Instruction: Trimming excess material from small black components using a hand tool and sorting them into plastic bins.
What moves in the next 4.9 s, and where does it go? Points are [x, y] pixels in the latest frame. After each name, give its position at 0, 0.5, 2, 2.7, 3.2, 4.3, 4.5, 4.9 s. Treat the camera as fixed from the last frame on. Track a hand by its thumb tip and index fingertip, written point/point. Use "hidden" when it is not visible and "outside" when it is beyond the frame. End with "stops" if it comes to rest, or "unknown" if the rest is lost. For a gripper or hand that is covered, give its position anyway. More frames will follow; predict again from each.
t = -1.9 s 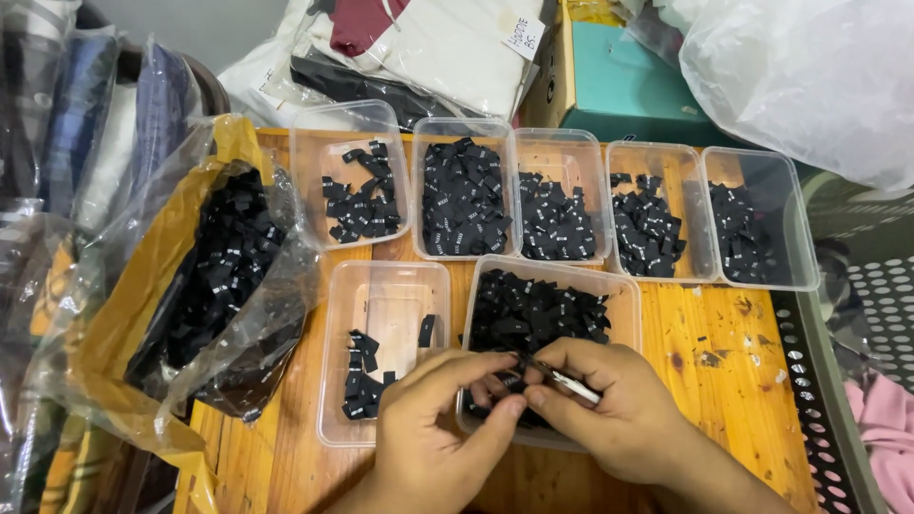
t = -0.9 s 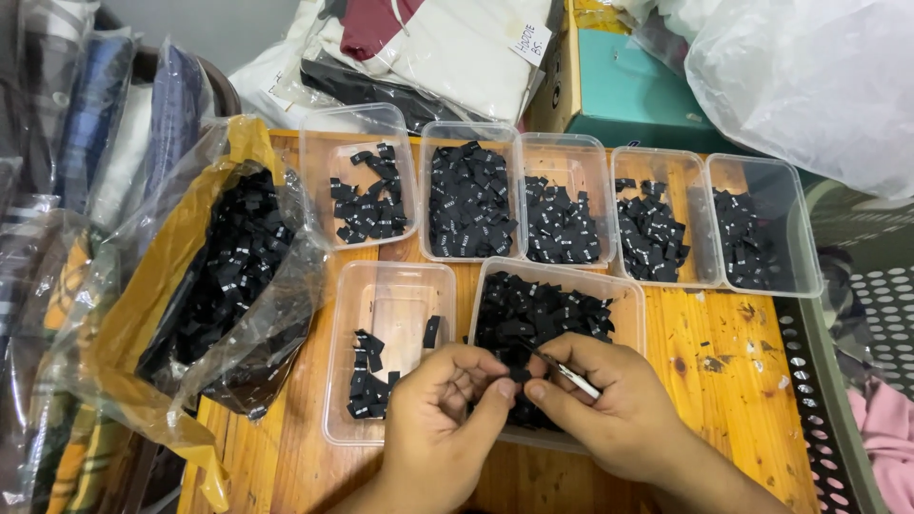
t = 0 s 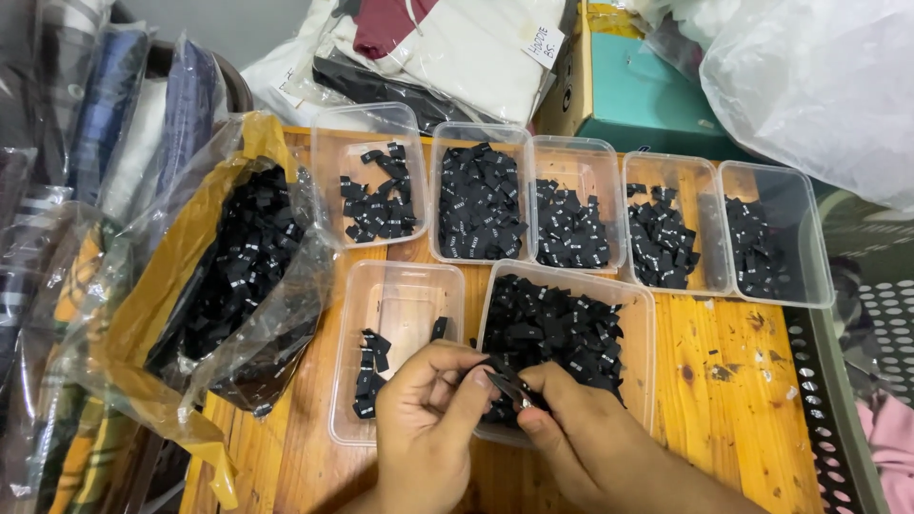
metal thread snips: [514, 390] [515, 390] [515, 387] [563, 360] [595, 308] [734, 316] [727, 346] [692, 352]
left hand: [483, 372]/[487, 367] [487, 376]/[491, 368] [485, 375]/[486, 369] [501, 380]/[503, 369] [511, 383]/[494, 321] [500, 385]/[511, 382] [493, 381]/[538, 350] [511, 382]/[544, 355]
right hand: [528, 414]/[512, 401] [530, 414]/[505, 399] [527, 413]/[509, 392] [567, 375]/[540, 368] [559, 319]/[559, 317] [690, 300]/[685, 290] [679, 318]/[675, 302] [650, 325]/[645, 309]

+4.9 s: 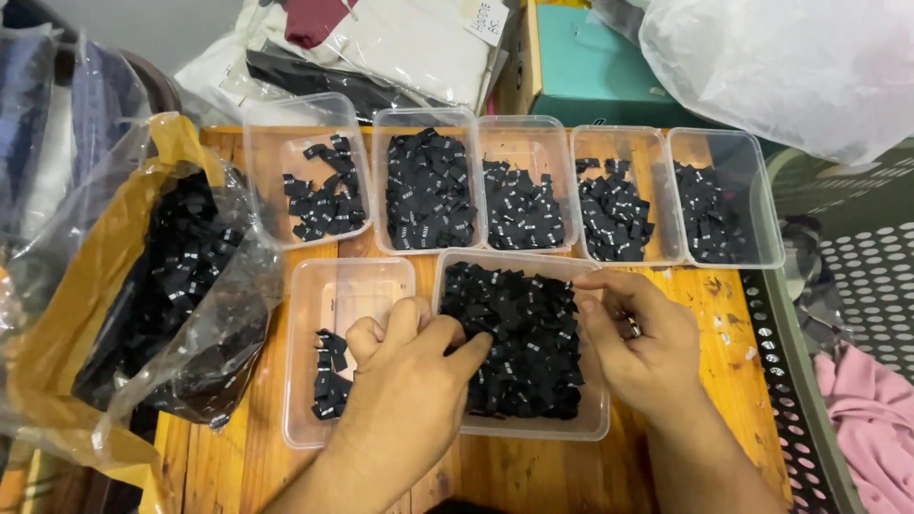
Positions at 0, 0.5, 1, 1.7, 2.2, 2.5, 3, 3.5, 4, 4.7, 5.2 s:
metal thread snips: [628, 324] [610, 326] [574, 369] [589, 363] [558, 350] [536, 360] [516, 369] [505, 369] [506, 368] [575, 312] [573, 311]
large clear tub full of black labels: [520, 344] [525, 338] [516, 335] [501, 338] stops
small black fabric label: hidden hidden [503, 352] [512, 359] [489, 346] [480, 344] [476, 352] [469, 353] [468, 353] [306, 255] [318, 238]
left hand: [453, 370]/[484, 340] [454, 389]/[478, 374] [490, 356]/[490, 356] [490, 363]/[501, 347] [482, 356]/[480, 350] [474, 351]/[478, 338] [467, 353]/[473, 358] [463, 358]/[465, 362] [465, 355]/[465, 363] [293, 271]/[299, 242] [289, 290]/[299, 225]
right hand: [587, 300]/[581, 285] [566, 306]/[562, 287] [520, 362]/[516, 333] [530, 364]/[527, 347] [561, 364]/[529, 326] [541, 374]/[518, 334] [525, 390]/[507, 354] [518, 390]/[499, 361] [517, 389]/[499, 359] [585, 327]/[563, 296] [581, 325]/[561, 296]

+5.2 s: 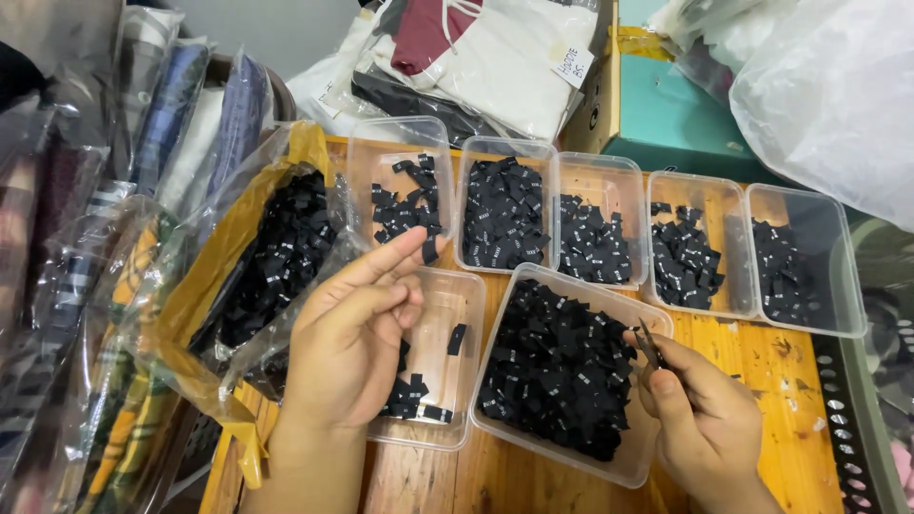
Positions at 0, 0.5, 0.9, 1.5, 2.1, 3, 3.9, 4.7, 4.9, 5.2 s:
small black fabric label: [430, 248] [435, 261] [424, 210] hidden hidden hidden hidden hidden hidden hidden
small black fabric label: hidden hidden hidden hidden hidden [558, 368] [555, 365] [505, 349] [510, 346] [500, 355]
left hand: [400, 291]/[413, 235] [428, 282]/[438, 264] [414, 288]/[428, 219] [514, 372]/[530, 359] [514, 368]/[508, 384] [553, 378]/[558, 360] [542, 370]/[557, 353] [506, 351]/[491, 356] [509, 350]/[496, 356] [502, 358]/[477, 364]
right hand: [661, 366]/[640, 335] [666, 365]/[647, 333] [662, 377]/[657, 342] [676, 374]/[668, 336] [673, 379]/[661, 342] [658, 384]/[640, 344] stops

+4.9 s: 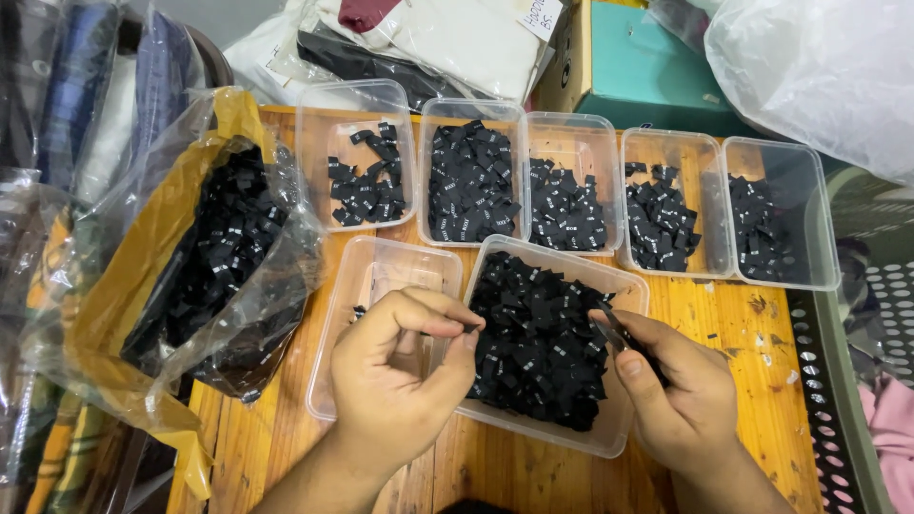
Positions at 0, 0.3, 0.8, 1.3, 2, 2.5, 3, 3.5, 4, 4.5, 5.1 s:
metal thread snips: [617, 336] [617, 335] [618, 333] [636, 340] [584, 348] [599, 351] [607, 353] [607, 358] [616, 350] [612, 354] [610, 357]
small black fabric label: [468, 328] [458, 339] [493, 335] [502, 320] [526, 346] [548, 366] [545, 379] [543, 380] [550, 376] stops
left hand: [468, 332]/[453, 340] [460, 342]/[431, 351] [498, 342]/[494, 329] [496, 338]/[498, 310] [521, 359]/[518, 331] [543, 380]/[548, 350] [523, 370]/[546, 354] [547, 404]/[550, 367] [512, 401]/[551, 363] [547, 398]/[550, 367] [541, 386]/[552, 372]
right hand: [628, 352]/[612, 314] [626, 354]/[615, 318] [627, 352]/[613, 314] [643, 365]/[612, 322] [595, 358]/[550, 350] [571, 371]/[562, 368] [569, 370]/[568, 378] [567, 374]/[562, 377] [577, 367]/[569, 374] [574, 372]/[567, 376] [569, 370]/[563, 377]

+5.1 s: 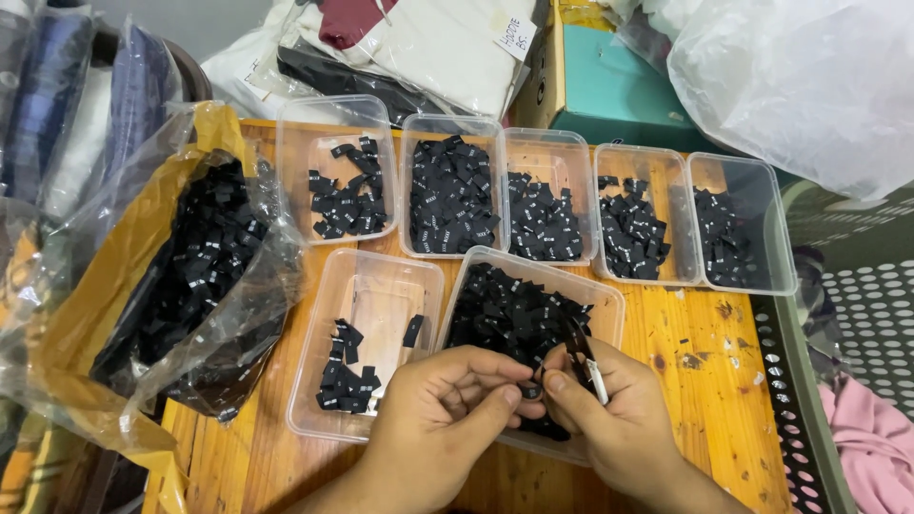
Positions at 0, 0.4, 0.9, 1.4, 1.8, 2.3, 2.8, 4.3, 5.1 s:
metal thread snips: [587, 363] [589, 357] [599, 371] [591, 374] [586, 380] [586, 389] [573, 388] [589, 390] [587, 388]
small black fabric label: [531, 387] [537, 387] [539, 395] [542, 397] [544, 399] [541, 405] [542, 404] [534, 409] [530, 408]
left hand: [522, 392]/[532, 379] [519, 388]/[523, 375] [521, 392]/[525, 384] [526, 401]/[530, 389] [535, 409]/[537, 390] [536, 403]/[526, 380] [525, 403]/[528, 399] [527, 411]/[521, 410] [523, 408]/[523, 407]
right hand: [548, 376]/[543, 384] [569, 377]/[547, 384] [567, 394]/[558, 394] [549, 392]/[552, 399] [544, 396]/[547, 403] [546, 400]/[540, 402] [554, 395]/[550, 402] [549, 401]/[543, 401] [545, 402]/[542, 402]

